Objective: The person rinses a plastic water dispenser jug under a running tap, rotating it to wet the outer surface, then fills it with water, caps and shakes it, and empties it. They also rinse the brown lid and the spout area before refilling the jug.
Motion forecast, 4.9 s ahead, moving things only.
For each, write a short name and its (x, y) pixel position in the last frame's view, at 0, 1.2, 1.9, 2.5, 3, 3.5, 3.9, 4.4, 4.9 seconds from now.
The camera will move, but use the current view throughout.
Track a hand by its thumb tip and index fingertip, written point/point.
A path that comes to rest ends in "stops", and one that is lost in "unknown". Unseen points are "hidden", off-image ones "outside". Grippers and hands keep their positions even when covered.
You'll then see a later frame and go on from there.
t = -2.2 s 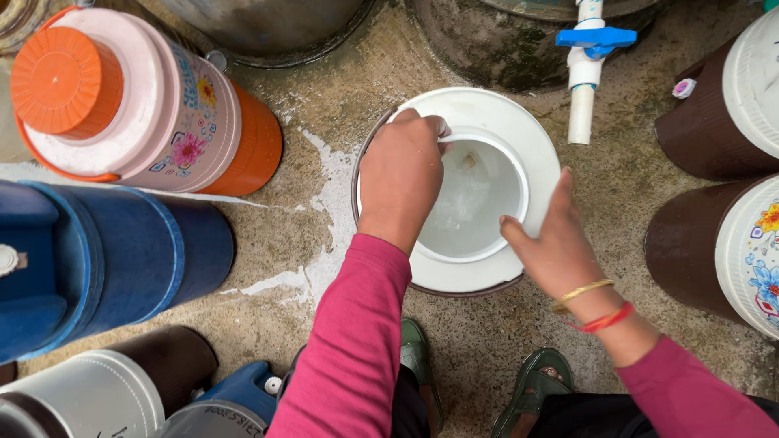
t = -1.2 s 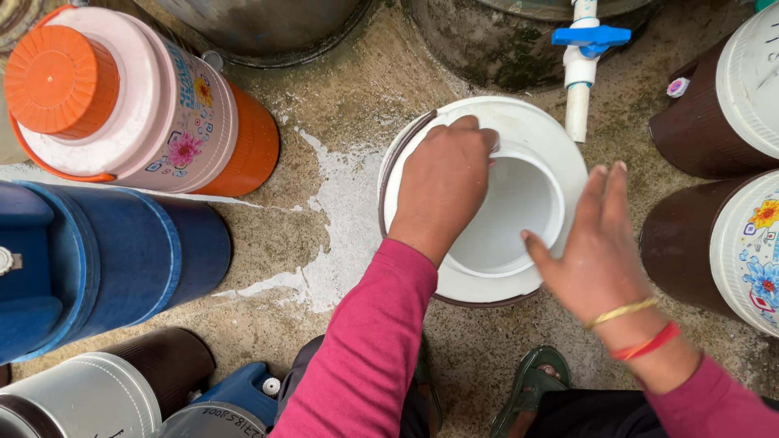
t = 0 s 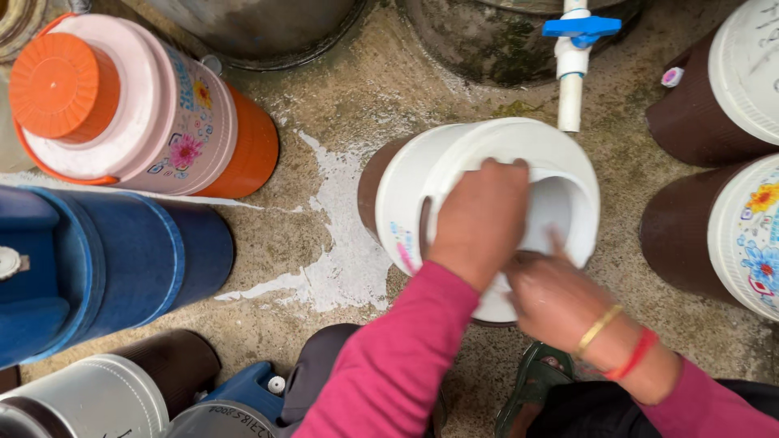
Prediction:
white and brown water jug: (477, 217) (461, 231) (416, 236) (318, 120) (394, 72) (388, 107) (388, 128) (391, 135) (451, 144)
left hand: (506, 198)/(511, 180) (341, 221)/(357, 237) (291, 259)/(311, 256) (304, 140)/(205, 124) (432, 141)/(348, 88) (439, 177)/(397, 123) (429, 209)/(417, 163) (467, 184)/(450, 146) (496, 206)/(502, 170)
right hand: (512, 299)/(501, 274) (518, 295)/(477, 263) (462, 257)/(465, 255) (487, 185)/(470, 193) (559, 247)/(576, 221) (561, 246)/(586, 218) (546, 246)/(570, 218) (551, 264)/(577, 235) (569, 244)/(596, 208)

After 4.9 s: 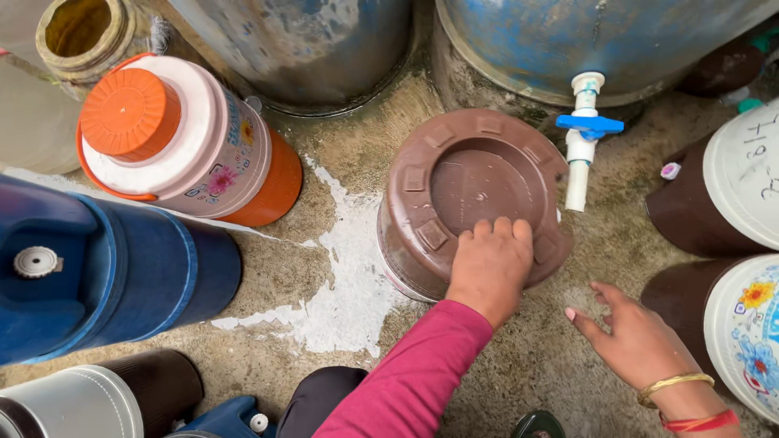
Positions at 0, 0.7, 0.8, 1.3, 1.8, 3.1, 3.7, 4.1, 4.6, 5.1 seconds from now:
white and brown water jug: (467, 207) (460, 209) (462, 208) (451, 245) (471, 261) (490, 246) (494, 246) (508, 249) (510, 247) (516, 246)
left hand: (504, 269)/(512, 237) (500, 305)/(510, 224) (508, 292)/(515, 223) (553, 278)/(500, 222) (455, 194)/(458, 150) (481, 239)/(449, 165) (451, 219)/(423, 151) (460, 218)/(425, 169) (459, 213)/(432, 168) (444, 204)/(431, 179)
right hand: (570, 314)/(598, 283) (543, 317)/(566, 282) (542, 318)/(565, 281) (529, 329)/(563, 256) (519, 293)/(574, 235) (554, 243)/(567, 207) (555, 245)/(569, 209) (503, 262)/(488, 239) (505, 254)/(501, 242) (505, 252)/(506, 238)

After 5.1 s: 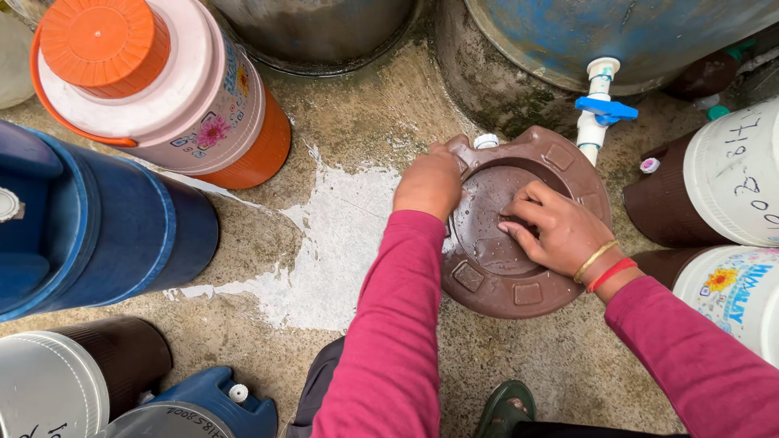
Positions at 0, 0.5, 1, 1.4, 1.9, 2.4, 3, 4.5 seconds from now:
white and brown water jug: (514, 224) (514, 224) (512, 220) (512, 224) (514, 229) (508, 234) (507, 233) (499, 232)
left hand: (443, 178)/(431, 152) (433, 172)/(435, 168) (464, 177)/(421, 151) (449, 184)/(421, 148) (446, 191)/(423, 151) (496, 197)/(491, 145) (491, 200)/(490, 146) (513, 215)/(492, 158)
right hand: (507, 229)/(508, 215) (514, 227)/(508, 219) (544, 211)/(551, 192) (575, 208)/(609, 177) (582, 87)/(587, 113) (569, 101)/(623, 120) (567, 125)/(609, 111) (575, 185)/(569, 177)

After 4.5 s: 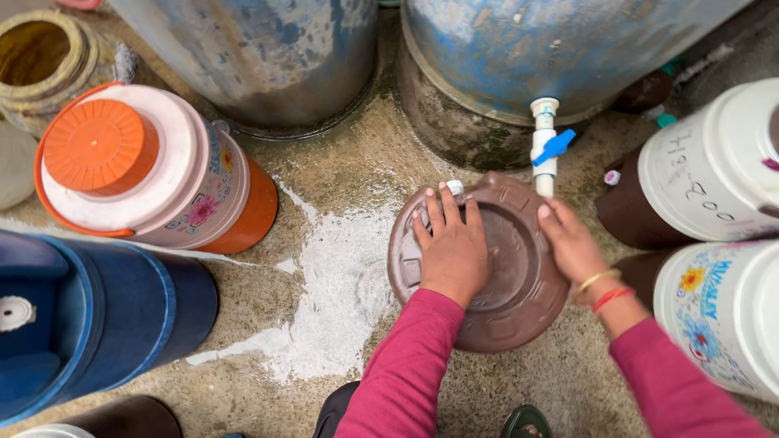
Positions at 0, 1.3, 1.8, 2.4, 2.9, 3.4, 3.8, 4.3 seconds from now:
white and brown water jug: (480, 263) (428, 239) (432, 243) (439, 243) (415, 293) (420, 293) (429, 298) (426, 294)
left hand: (488, 247)/(460, 197) (461, 263)/(462, 255) (482, 286)/(482, 276) (416, 314)/(467, 211) (465, 287)/(449, 196) (482, 288)/(463, 241) (466, 310)/(464, 259) (464, 301)/(462, 250)
right hand: (542, 209)/(536, 201) (533, 227)/(539, 237) (513, 326)/(494, 272) (447, 338)/(471, 276) (458, 313)/(479, 302) (488, 268)/(511, 253) (487, 255)/(499, 251) (489, 255)/(490, 245)

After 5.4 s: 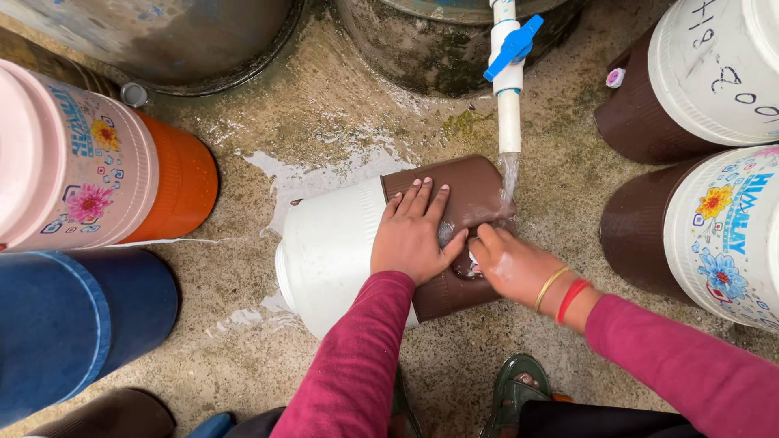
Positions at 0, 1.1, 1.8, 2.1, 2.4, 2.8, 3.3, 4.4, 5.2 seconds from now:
white and brown water jug: (394, 246) (367, 261) (374, 265) (375, 261) (398, 257) (394, 245) (396, 241) (411, 236) (416, 241)
left hand: (463, 232)/(441, 185) (422, 230)/(406, 165) (447, 232)/(434, 181) (454, 211)/(424, 165) (459, 213)/(444, 190) (406, 288)/(428, 189) (404, 262)/(429, 177) (425, 225)/(453, 184) (383, 230)/(361, 169)
right hand: (480, 268)/(475, 247) (400, 290)/(427, 240) (494, 199)/(475, 197) (472, 194)/(450, 199) (474, 214)/(476, 209) (469, 215)/(504, 191) (460, 235)/(499, 185) (503, 235)/(494, 226) (474, 254)/(530, 230)

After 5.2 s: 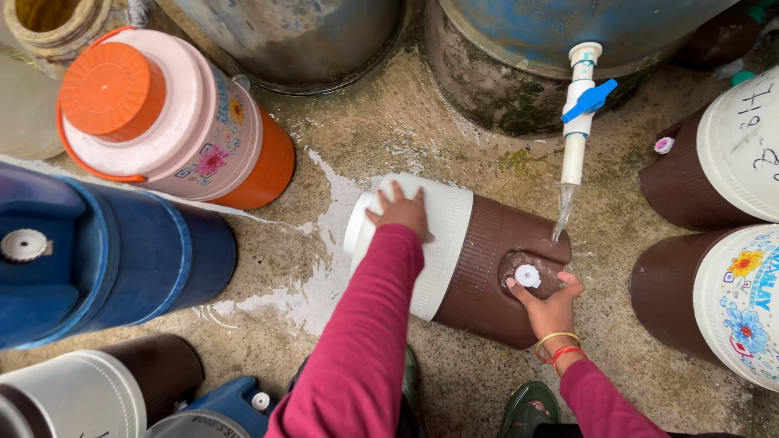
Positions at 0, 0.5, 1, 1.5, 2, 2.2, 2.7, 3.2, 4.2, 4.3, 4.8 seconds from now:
white and brown water jug: (458, 258) (470, 280) (490, 268) (502, 270) (491, 279) (489, 278) (506, 279) stops
left hand: (431, 242)/(421, 185) (443, 239)/(433, 181) (475, 266)/(478, 187) (501, 280)/(496, 178) (466, 230)/(484, 171) (461, 244)/(476, 200) (501, 273)/(530, 203) (501, 273)/(527, 205) stops
right hand: (509, 280)/(565, 269) (533, 316)/(523, 319) (569, 273)/(593, 273) (548, 227)/(559, 224) (534, 250)/(565, 253) (528, 220)/(550, 213) (515, 249)/(534, 208) (520, 242)/(545, 212) (542, 228)/(550, 211) (544, 223)/(567, 198) (556, 219)/(582, 195)

